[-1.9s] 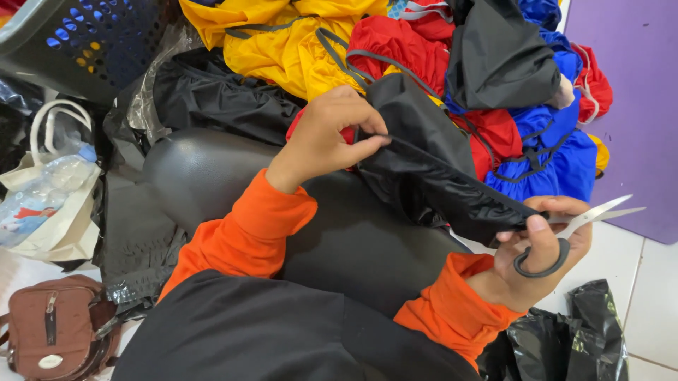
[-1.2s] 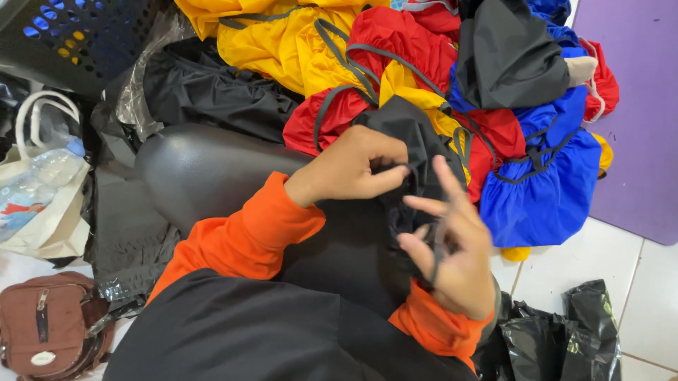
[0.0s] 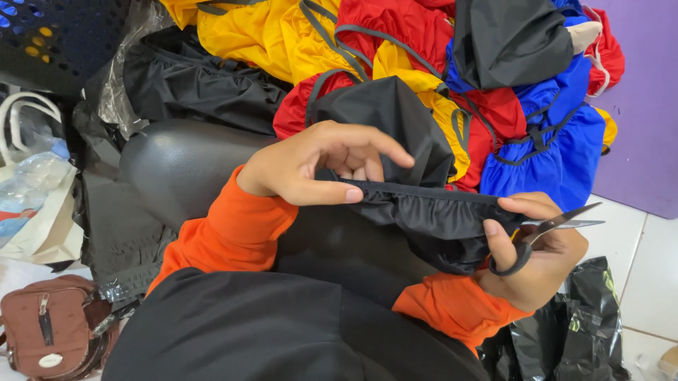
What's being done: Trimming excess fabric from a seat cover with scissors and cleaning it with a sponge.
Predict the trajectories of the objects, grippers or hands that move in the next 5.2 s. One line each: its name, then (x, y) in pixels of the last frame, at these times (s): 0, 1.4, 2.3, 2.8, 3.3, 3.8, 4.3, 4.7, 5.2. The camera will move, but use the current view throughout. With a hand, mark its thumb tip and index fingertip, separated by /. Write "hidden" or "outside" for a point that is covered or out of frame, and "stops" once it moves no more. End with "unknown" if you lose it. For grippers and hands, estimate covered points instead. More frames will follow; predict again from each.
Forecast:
black fabric seat cover: (418, 180) (468, 197) (384, 206) (367, 204) (363, 209) (363, 217) (365, 213) (363, 215) (362, 218)
black-handled scissors: (535, 233) (664, 296) (504, 271) (450, 241) (408, 225) (410, 220) (415, 212) (420, 208) (420, 210)
left hand: (352, 195)/(401, 166) (379, 162)/(389, 167) (390, 165)/(398, 175) (399, 173)/(401, 167) (404, 153)/(406, 151) (412, 166)/(415, 158) (418, 172)/(423, 161) (420, 178)/(425, 165) (414, 179)/(420, 167)
right hand: (489, 234)/(507, 207) outside (457, 282)/(482, 234) (415, 267)/(414, 236) (376, 221)/(391, 213) (379, 213)/(393, 210) (388, 205)/(402, 211) (386, 204)/(402, 209) (387, 211)/(399, 210)

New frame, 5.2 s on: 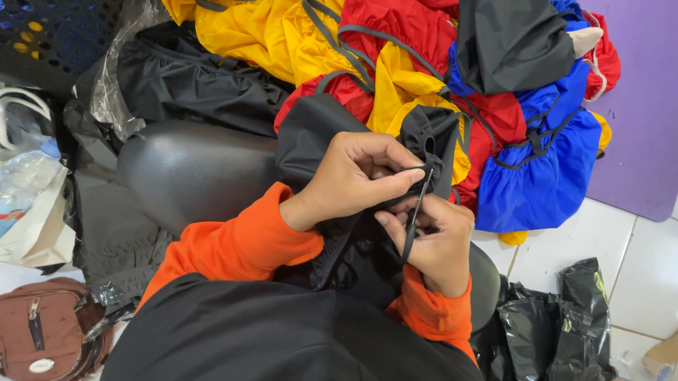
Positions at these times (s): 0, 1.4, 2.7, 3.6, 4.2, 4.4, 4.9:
black fabric seat cover: (360, 220) (373, 217) (429, 178) (383, 227) (379, 190) (389, 204) (422, 184)
black-handled scissors: (417, 212) (440, 225) (540, 286) (483, 221) (528, 232) (495, 223) (554, 216)
left hand: (412, 181)/(418, 169) (406, 180)/(411, 172) (374, 173)/(396, 160) (386, 228)/(398, 202) (378, 128)/(382, 143) (392, 172)/(406, 172) (357, 148)/(366, 136)
right hand: (384, 213)/(397, 212) (399, 242)/(411, 229) (501, 271)/(523, 273) (448, 211)/(474, 199) (493, 226)/(514, 209) (447, 222)/(477, 187) (532, 211)/(547, 203)

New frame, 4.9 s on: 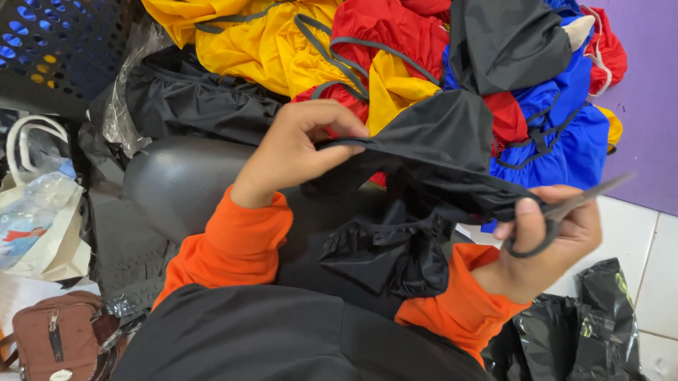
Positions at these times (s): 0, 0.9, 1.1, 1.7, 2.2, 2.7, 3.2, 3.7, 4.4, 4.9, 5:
black fabric seat cover: (418, 185) (426, 192) (426, 191) (419, 174) (418, 186) (420, 190) (425, 186) (433, 183) (412, 166) (412, 156) (428, 168)
black-handled scissors: (556, 212) (580, 217) (580, 217) (442, 217) (494, 215) (538, 219) (564, 224) (577, 214) (497, 225) (465, 203) (473, 203)
left hand: (352, 152)/(360, 140) (353, 222)/(349, 219) (351, 221)/(347, 217) (406, 215)/(408, 212) (383, 191)/(390, 186) (370, 230)/(366, 218) (358, 213)/(361, 210) (369, 186)/(369, 184) (381, 159)/(403, 135) (399, 201)/(430, 133) (405, 204)/(436, 132)
right hand: (533, 208)/(548, 198) (543, 198)/(599, 195) (551, 207)/(600, 200) (405, 214)/(424, 188) (445, 207)/(483, 190) (498, 208)/(529, 199) (529, 207)/(562, 202) (546, 195)/(576, 191) (429, 227)/(468, 200) (432, 204)/(450, 195) (442, 204)/(460, 197)

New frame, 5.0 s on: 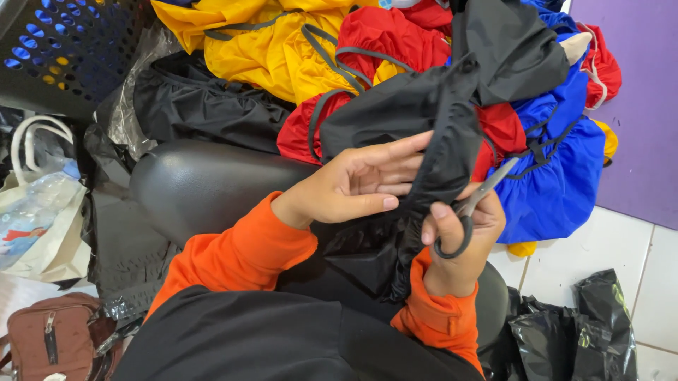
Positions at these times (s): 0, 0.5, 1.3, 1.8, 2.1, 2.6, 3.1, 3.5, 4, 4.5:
black fabric seat cover: (424, 169) (420, 160) (403, 154) (390, 156) (390, 155) (369, 156) (386, 177) (377, 166) (386, 175) (381, 185)
black-handled scissors: (469, 204) (483, 194) (474, 206) (425, 228) (450, 220) (435, 215) (463, 215) (427, 219) (454, 203) (425, 227)
left hand: (401, 204)/(431, 134) (430, 195)/(428, 186) (372, 144)/(383, 119) (343, 138)/(374, 106) (338, 130)/(367, 102) (303, 96)/(327, 74) (348, 119)/(354, 137) (414, 202)/(410, 169) (401, 199)/(408, 174) (397, 172)/(410, 158)
right hand: (439, 205)/(456, 198) (465, 194)/(475, 182) (451, 178)/(464, 178) (403, 197)/(414, 202) (410, 204)/(439, 184) (413, 210)/(422, 199) (431, 207)/(447, 201) (396, 218)/(414, 203) (422, 197)/(441, 177) (389, 219)/(404, 203)

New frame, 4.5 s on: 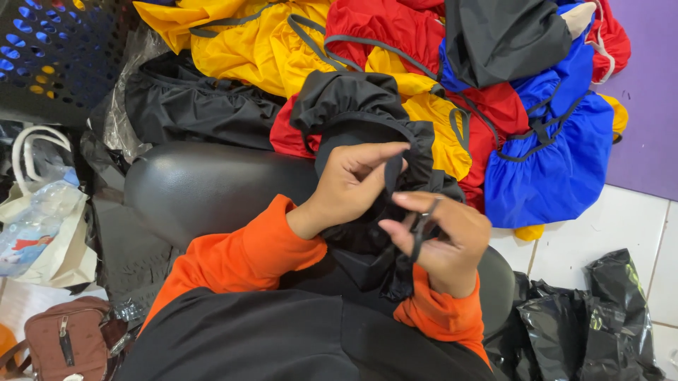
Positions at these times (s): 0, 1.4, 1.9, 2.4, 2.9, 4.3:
black-handled scissors: (422, 224) (411, 202) (407, 204) (409, 199) (408, 194) (397, 218)
left hand: (393, 165)/(406, 150) (393, 160)/(402, 151) (392, 159)/(400, 150) (397, 164)/(404, 155) (398, 164)/(404, 155) (368, 126)/(368, 114)
right hand: (384, 217)/(399, 200) (381, 209)/(416, 200) (378, 201)/(412, 198) (380, 194)/(411, 195) (380, 190)/(408, 193) (375, 219)/(383, 216)

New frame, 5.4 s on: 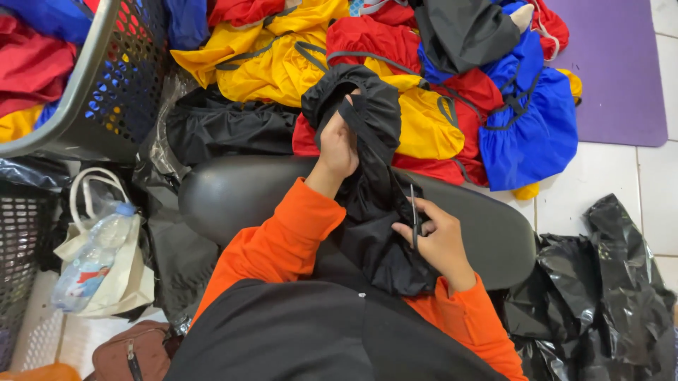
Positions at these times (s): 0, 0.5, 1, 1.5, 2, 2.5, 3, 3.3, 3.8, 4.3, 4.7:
black fabric seat cover: (376, 185) (389, 208) (404, 236) (445, 259) (436, 236) (415, 232) (390, 220) (367, 218) (373, 208) (430, 219) (397, 224)
black-handled scissors: (414, 215) (450, 258) (497, 298) (536, 297) (504, 273) (487, 256) (484, 271) (443, 285) (470, 245) (577, 269) (585, 258)
left hand: (345, 98)/(368, 92) (329, 152)/(356, 142) (332, 197)/(377, 189) (379, 237)/(389, 197) (356, 195)/(364, 177) (377, 316)/(380, 289) (278, 246)/(295, 245) (254, 253)/(285, 245) (326, 293)/(343, 260) (242, 269)/(258, 252) (234, 241)/(232, 224)
right hand: (399, 227)/(410, 200) (420, 269)/(436, 239) (449, 285)/(478, 270) (527, 264)/(525, 270) (502, 270)/(510, 271) (481, 258)/(490, 256) (478, 274)/(483, 272) (443, 294)/(446, 285) (471, 250)/(475, 236) (570, 260)/(588, 256) (560, 251)/(570, 252)

